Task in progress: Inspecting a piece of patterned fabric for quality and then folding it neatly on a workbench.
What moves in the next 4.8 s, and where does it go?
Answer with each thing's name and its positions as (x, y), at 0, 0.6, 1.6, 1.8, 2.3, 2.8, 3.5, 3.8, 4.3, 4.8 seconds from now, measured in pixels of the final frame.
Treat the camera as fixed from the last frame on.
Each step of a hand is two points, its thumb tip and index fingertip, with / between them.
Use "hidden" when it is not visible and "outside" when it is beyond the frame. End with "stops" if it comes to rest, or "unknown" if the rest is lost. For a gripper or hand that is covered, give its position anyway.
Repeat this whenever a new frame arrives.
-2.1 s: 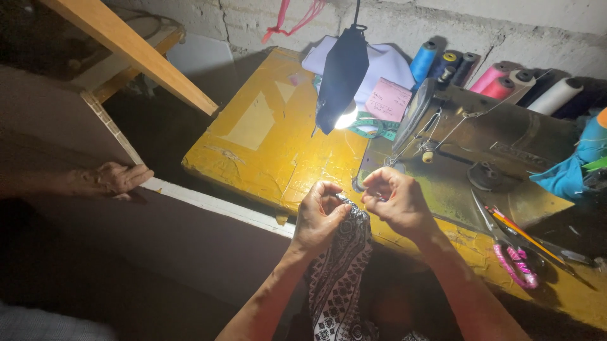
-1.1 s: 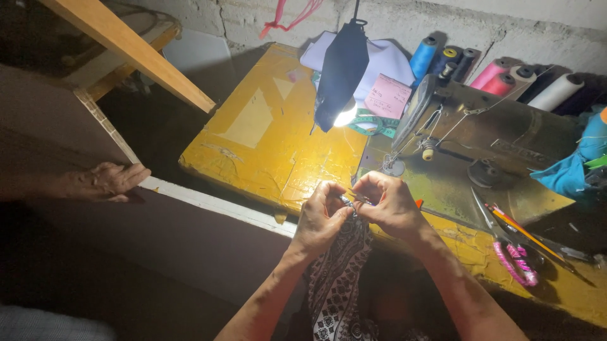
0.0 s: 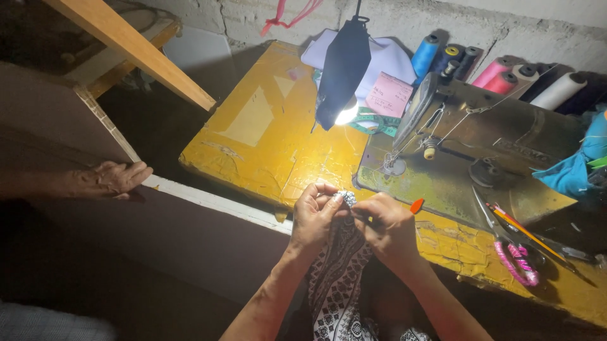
small dark thread snips: (366, 217) (371, 219) (373, 204) (378, 204) (378, 204) (378, 214) (386, 208) (366, 215) (374, 211) (374, 217)
left hand: (342, 196)/(337, 189) (347, 205)/(334, 190) (352, 211)/(353, 210) (345, 211)/(347, 208) (342, 209)/(344, 203) (344, 207)/(349, 204) (346, 204)/(342, 212) (343, 206)/(340, 216) stops
right hand: (354, 214)/(350, 211) (349, 215)/(352, 213) (351, 209)/(351, 211) (355, 208)/(355, 211) (355, 210)/(354, 216) (354, 217)/(356, 198) (361, 204)/(360, 202) (348, 213)/(350, 211) (354, 205)/(354, 210) (351, 213)/(354, 214)

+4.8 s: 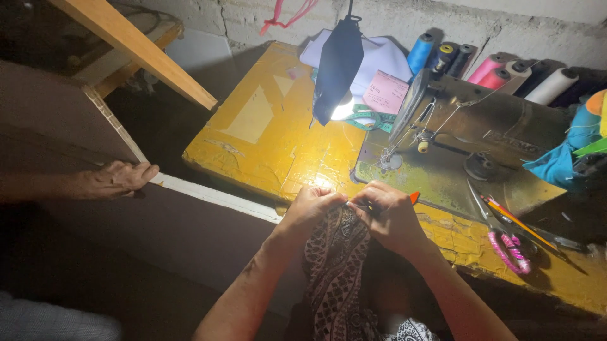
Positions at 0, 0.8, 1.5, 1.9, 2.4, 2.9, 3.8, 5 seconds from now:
black and white patterned fabric: (336, 269) (341, 275) (340, 279) (341, 280) (343, 280) (343, 281) (340, 281) (340, 287)
small dark thread snips: (372, 208) (396, 210) (379, 217) (383, 219) (376, 222) (383, 220) (386, 211) (388, 220)
left hand: (343, 202)/(337, 208) (355, 205)/(350, 211) (355, 208)/(350, 213) (358, 210)/(352, 216) (358, 205)/(352, 213) (354, 207)/(354, 212) (344, 207)/(347, 217) (349, 218)/(350, 226)
right hand: (350, 205)/(352, 206) (366, 207)/(367, 202) (361, 215)/(361, 217) (363, 215)/(362, 215) (366, 220)/(361, 220) (364, 215)/(363, 215) (365, 210)/(361, 210) (363, 218)/(363, 219)

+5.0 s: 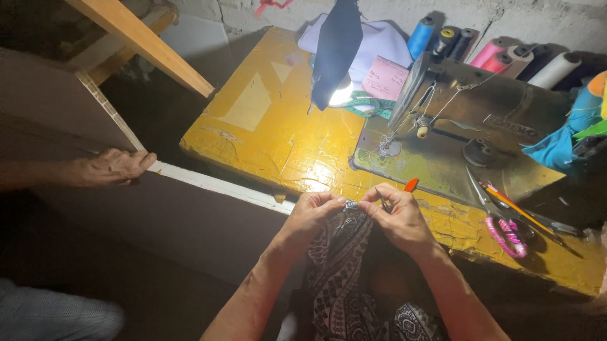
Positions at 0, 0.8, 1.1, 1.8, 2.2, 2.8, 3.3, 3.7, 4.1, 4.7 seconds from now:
black and white patterned fabric: (338, 271) (338, 277) (338, 279) (345, 289) (343, 289) (346, 287) (351, 312) (357, 331) (362, 340) outside
small dark thread snips: (385, 205) (380, 201) (388, 211) (388, 207) (394, 202) (393, 207) (379, 236) (391, 249) (376, 269) (371, 289)
left hand: (347, 203)/(347, 211) (354, 202)/(356, 207) (354, 202)/(355, 207) (357, 207)/(360, 215) (349, 216)/(349, 212) (357, 215)/(357, 214) (354, 213)/(352, 212) (353, 236)/(352, 220) (339, 268)/(330, 262) (335, 284)/(336, 281)
right hand: (361, 203)/(361, 205) (357, 213)/(350, 205) (364, 210)/(359, 204) (361, 220)/(361, 219) (367, 204)/(368, 211) (367, 215)/(368, 213) (373, 227)/(365, 228) (358, 241)/(353, 234) (350, 273)/(352, 276) (348, 281)/(347, 286)

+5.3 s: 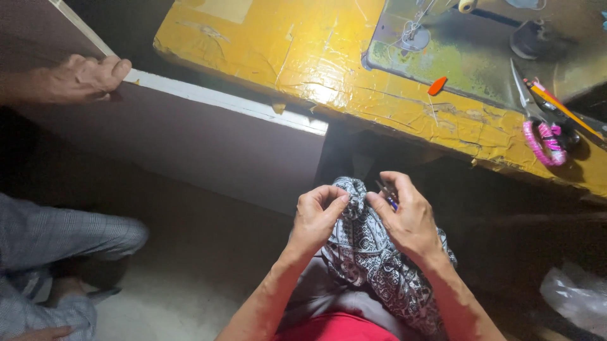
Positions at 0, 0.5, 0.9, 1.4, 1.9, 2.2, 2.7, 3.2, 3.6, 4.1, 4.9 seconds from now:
small dark thread snips: (388, 195) (368, 209) (367, 209) (367, 208) (367, 208) (367, 209) (368, 209) (385, 201) (380, 193) (391, 197) (388, 188)
left hand: (345, 196)/(349, 195) (343, 195)/(348, 194) (345, 195)/(348, 193) (346, 194)/(349, 194) (345, 194)/(348, 194) (346, 196)/(348, 194) (347, 196)/(350, 193) (344, 199)/(348, 197) (345, 198)/(349, 195) (344, 189)/(350, 169) (345, 184)/(347, 186)
right hand: (370, 194)/(381, 176) (358, 204)/(355, 200) (356, 201)/(352, 196) (356, 200)/(351, 196) (356, 201)/(353, 196) (356, 200)/(353, 195) (359, 199)/(356, 195) (361, 203)/(363, 194) (358, 198)/(359, 198) (366, 190)/(362, 184) (374, 193)/(364, 186)

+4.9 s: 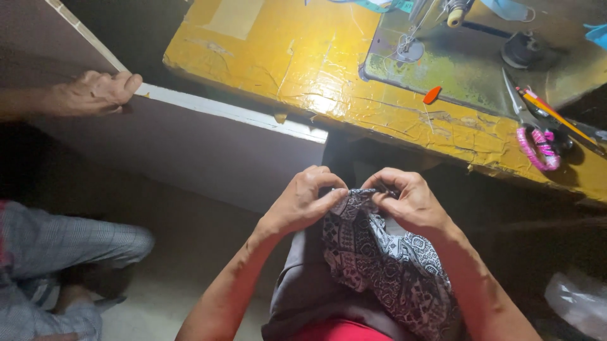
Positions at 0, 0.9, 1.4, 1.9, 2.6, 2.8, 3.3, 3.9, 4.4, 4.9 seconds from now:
small dark thread snips: (387, 194) (374, 200) (376, 187) (383, 189) (387, 183) (386, 189) (382, 196) (392, 191) (399, 181) (421, 164)
left hand: (345, 190)/(346, 192) (347, 191)/(348, 196) (346, 190)/(351, 193) (345, 187)/(350, 192) (347, 193)/(353, 198) (342, 192)/(348, 196) (350, 193)/(354, 199) (357, 194)/(362, 199) (361, 188)/(364, 189) (368, 200)/(365, 192)
right hand: (373, 199)/(364, 192) (351, 199)/(349, 197) (355, 196)/(353, 194) (359, 194)/(356, 190) (363, 186)/(362, 185) (358, 191)/(361, 188) (360, 194)/(359, 196) (369, 186)/(367, 190) (378, 179)/(374, 185) (401, 161)/(397, 167)

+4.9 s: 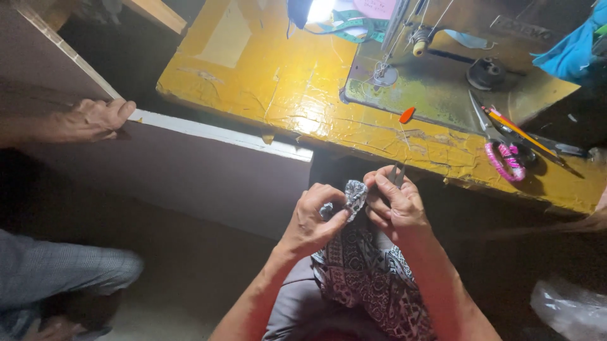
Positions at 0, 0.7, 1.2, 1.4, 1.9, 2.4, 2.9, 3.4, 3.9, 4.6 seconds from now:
small dark thread snips: (396, 176) (404, 176) (386, 201) (378, 204) (378, 199) (382, 204) (390, 192) (401, 194) (390, 198) (403, 197)
left hand: (350, 212)/(347, 205) (342, 198)/(342, 204) (345, 202)/(347, 204) (342, 202)/(343, 205) (342, 196)/(345, 201) (347, 192)/(348, 200) (352, 196)/(357, 204) (339, 211)/(340, 209) (357, 215)/(356, 215) (351, 219)/(349, 211)
right hand: (379, 174)/(375, 180) (383, 172)/(379, 179) (354, 203)/(348, 190) (356, 201)/(354, 203) (354, 201)/(353, 201) (360, 205)/(359, 206) (378, 194)/(374, 195) (383, 194)/(384, 196) (374, 199)/(373, 202) (387, 197)/(383, 202)

